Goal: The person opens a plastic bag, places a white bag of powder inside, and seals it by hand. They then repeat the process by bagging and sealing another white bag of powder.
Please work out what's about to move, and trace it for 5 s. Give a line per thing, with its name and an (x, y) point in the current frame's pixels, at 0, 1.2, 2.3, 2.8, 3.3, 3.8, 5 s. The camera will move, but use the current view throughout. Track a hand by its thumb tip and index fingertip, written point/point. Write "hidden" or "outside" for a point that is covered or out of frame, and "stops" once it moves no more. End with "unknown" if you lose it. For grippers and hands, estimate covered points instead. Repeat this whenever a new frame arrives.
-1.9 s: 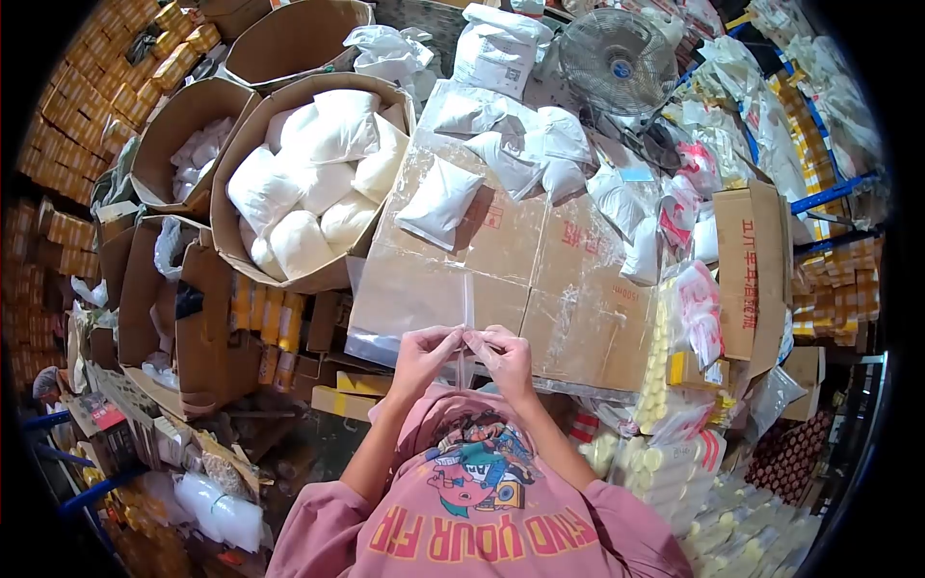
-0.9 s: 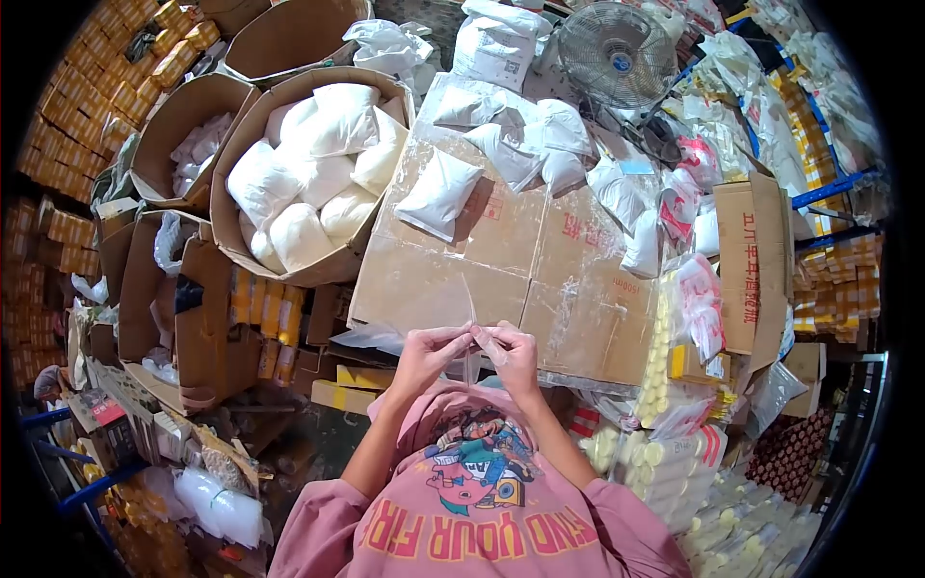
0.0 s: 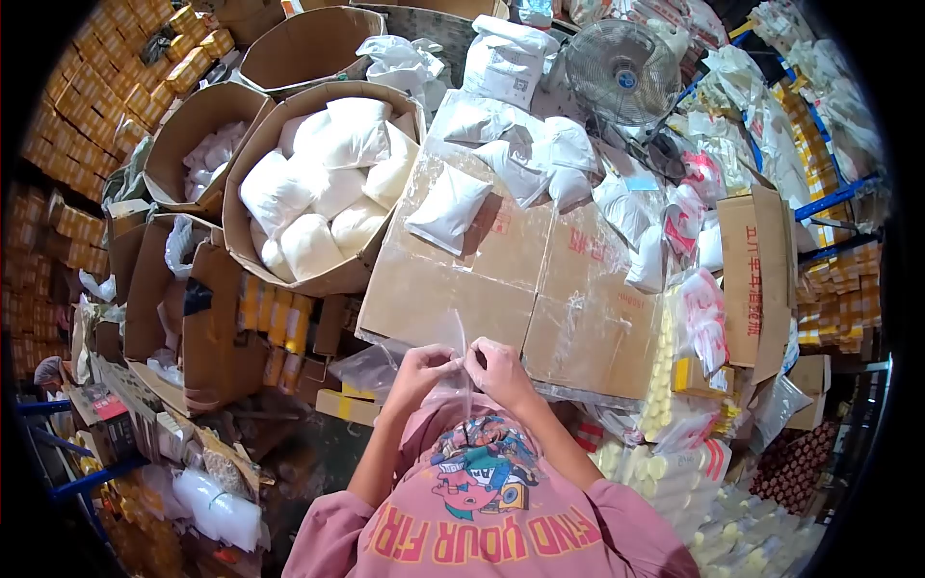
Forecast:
clear zip bag with red seal and label: (393, 367) (448, 344) (424, 319) (433, 318) (453, 348) (472, 338) (421, 273)
left hand: (459, 362)/(460, 364) (422, 344)/(420, 342) (419, 306)/(409, 306) (409, 306)/(410, 300) (416, 344)/(407, 325) (413, 347)/(410, 350) (410, 213)/(408, 218)
right hand: (468, 354)/(474, 357) (482, 352)/(491, 351) (443, 352)/(440, 346) (470, 347)/(470, 339) (499, 361)/(508, 354) (529, 347)/(510, 353) (455, 246)/(464, 251)

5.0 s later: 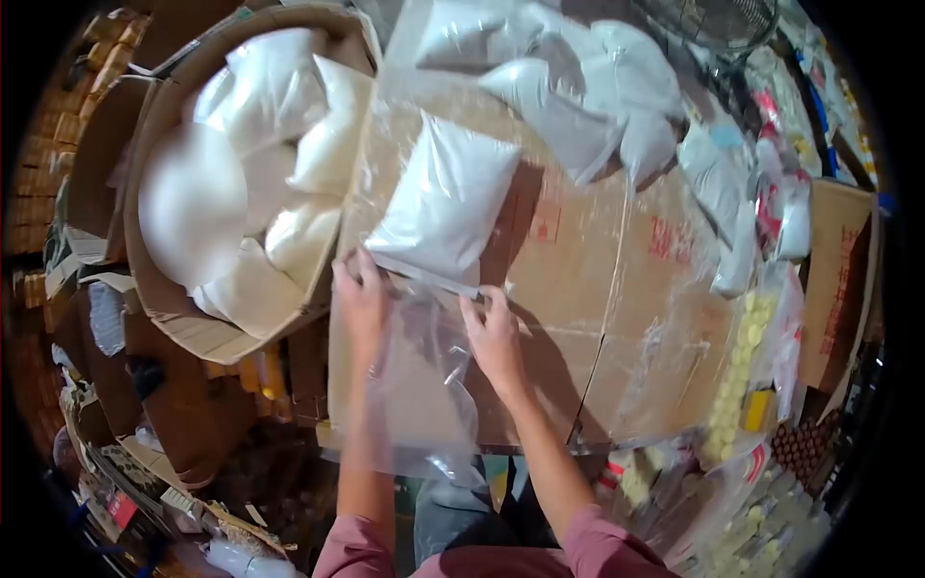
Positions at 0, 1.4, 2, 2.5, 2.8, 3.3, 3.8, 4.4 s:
clear zip bag with red seal and label: (410, 373) (565, 463) (565, 431) (575, 443) (567, 434) (570, 426) (569, 456) (537, 456)
white bag of powder: (445, 202) (541, 361) (541, 361) (556, 395) (552, 385) (554, 380) (555, 418) (540, 418)
left hand: (365, 251)/(364, 251) (543, 483)/(533, 476) (530, 439)/(524, 439) (527, 439)/(517, 432) (524, 408)/(509, 419) (535, 386)/(529, 406) (528, 426)/(515, 436) (513, 414)/(505, 404)
right hand: (467, 298)/(484, 297) (604, 457)/(600, 455) (594, 395)/(591, 390) (607, 408)/(585, 402) (593, 407)/(600, 400) (590, 373)/(589, 387) (585, 416)/(588, 428) (575, 413)/(583, 411)

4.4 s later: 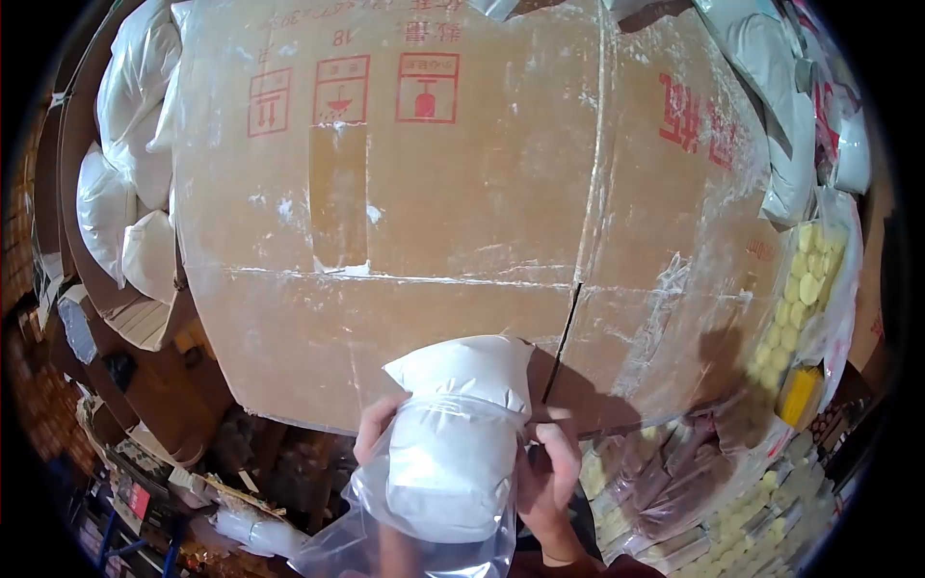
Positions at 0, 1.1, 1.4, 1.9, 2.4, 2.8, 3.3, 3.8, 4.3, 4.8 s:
clear zip bag with red seal and label: (437, 499) (493, 497) (532, 433) (521, 425) (516, 496) (533, 497) (532, 482) (516, 480) (524, 486) outside
white bag of powder: (455, 433) (476, 449) (531, 502) (524, 467) (528, 530) (530, 487) (528, 467) (517, 469) (527, 478) (604, 515)
left hand: (416, 421)/(404, 405) (430, 442)/(428, 430) (461, 518)/(457, 508) (469, 498)/(462, 484) (468, 556)/(466, 551) (468, 548)/(488, 545) (497, 542)/(488, 533) (478, 559)/(477, 551) (479, 558)/(460, 550) outside
right hand: (513, 433)/(526, 432) (505, 427)/(493, 398) (600, 486)/(593, 469) (572, 480)/(593, 471) (597, 539)/(601, 515) (616, 531)/(609, 518) (588, 518)/(592, 512) (564, 537)/(572, 535) (579, 531)/(583, 540) (695, 551)/(706, 561)

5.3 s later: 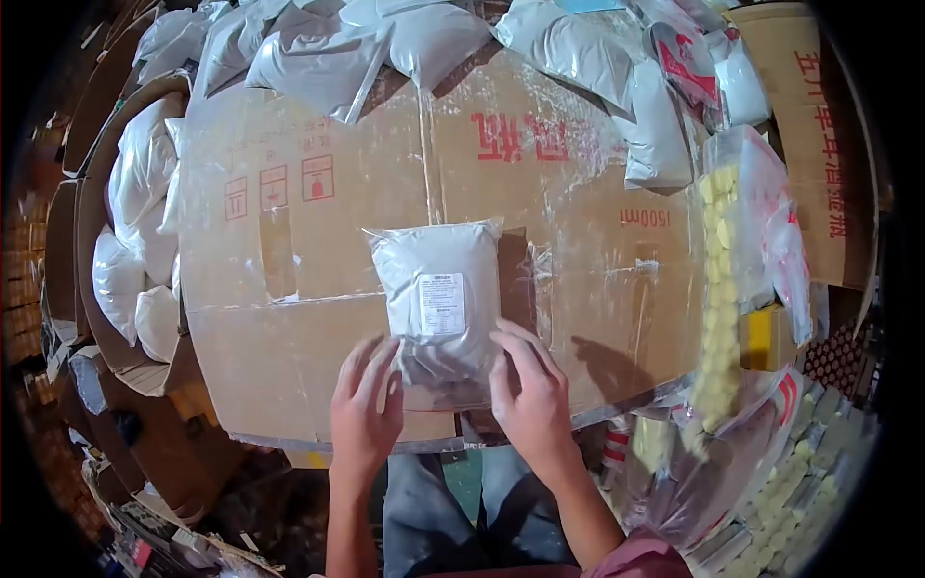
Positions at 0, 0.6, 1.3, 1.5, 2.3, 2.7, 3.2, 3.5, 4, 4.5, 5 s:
clear zip bag with red seal and label: (441, 315) (439, 301) (444, 310) (452, 326) (457, 360) (453, 316) (450, 316) (451, 320) (447, 321) (442, 322) (439, 321)
white bag of powder: (441, 303) (439, 293) (443, 301) (451, 311) (454, 346) (449, 290) (448, 298) (450, 304) (445, 304) stops
left hand: (393, 377)/(395, 342) (391, 322)/(367, 293) (397, 403)/(394, 403) (371, 422)/(371, 434) (382, 461)/(386, 473) (343, 373)/(324, 347) (400, 411)/(404, 399) (414, 415)/(407, 413) (497, 414)/(487, 398) (472, 411)/(461, 392) (400, 407)/(397, 415)
right hand: (502, 362)/(501, 335) (497, 315)/(509, 284) (508, 383)/(515, 376) (542, 382)/(553, 364) (555, 419)/(541, 407) (593, 347)/(571, 318) (515, 395)/(522, 386) (519, 401)/(527, 385) (509, 400)/(508, 397) (506, 409)/(517, 396) (510, 398)/(526, 391)

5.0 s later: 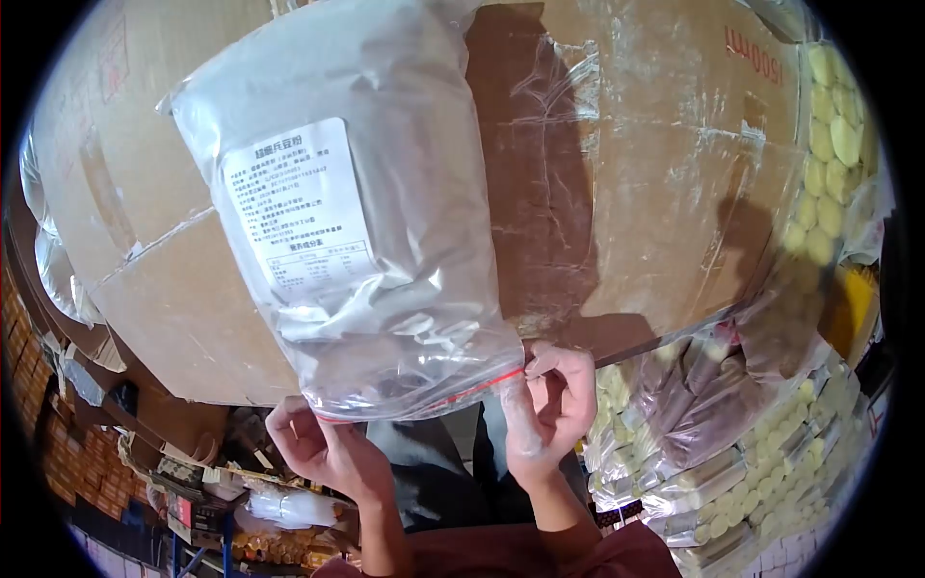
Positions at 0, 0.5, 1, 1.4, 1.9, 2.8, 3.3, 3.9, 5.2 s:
clear zip bag with red seal and label: (354, 224) (356, 227) (363, 224) (363, 225) (373, 218) (418, 211) (373, 225) hidden hidden
white bag of powder: (348, 188) (352, 193) (357, 193) (355, 196) (368, 195) (411, 184) (368, 201) hidden hidden
left hand: (312, 396)/(309, 408) (328, 400)/(320, 403) (500, 383)/(487, 353) (505, 368)/(502, 350) (504, 366)/(490, 344) (363, 375)/(368, 363) (284, 392)/(295, 376) unknown
right hand: (500, 378)/(531, 366) (506, 379)/(533, 340) (510, 363)/(504, 355) (526, 357)/(528, 350) (518, 354)/(525, 351) (536, 347)/(551, 341) (516, 345)/(540, 301) unknown

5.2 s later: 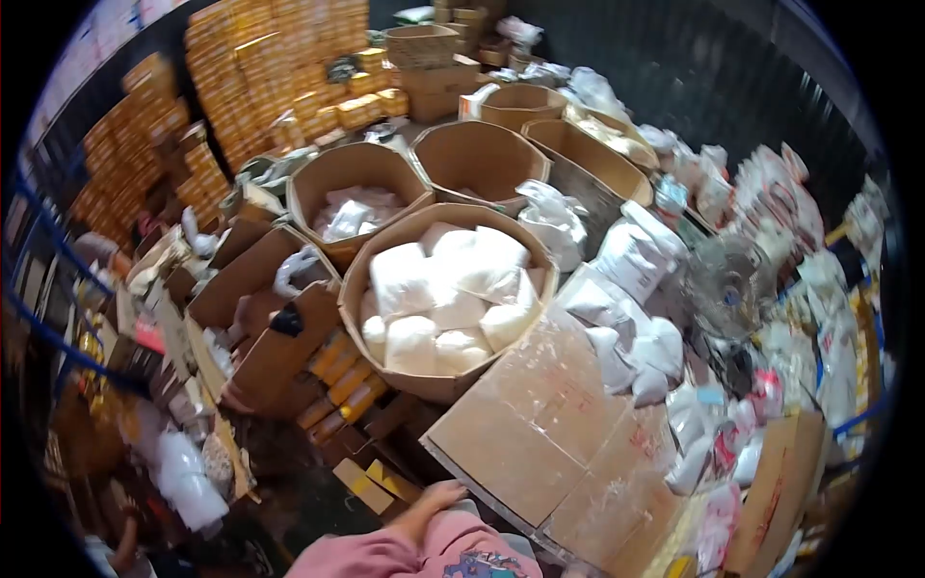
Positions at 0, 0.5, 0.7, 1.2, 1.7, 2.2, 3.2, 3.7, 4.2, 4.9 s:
left hand: (464, 493)/(465, 487) (425, 481)/(420, 483) (589, 444)/(587, 441) (631, 495)/(628, 499) (522, 537)/(516, 537) (670, 543)/(666, 543) (699, 544)/(697, 547) (695, 543)/(694, 546) (694, 546)/(691, 548) (720, 540)/(716, 545)
right hand: (588, 523)/(592, 520) outside outside (712, 542)/(716, 540) (728, 542)/(729, 542) (703, 558)/(704, 556) (699, 549)/(699, 548) (698, 549)/(699, 546) (698, 550)/(698, 548) (717, 546)/(713, 550)

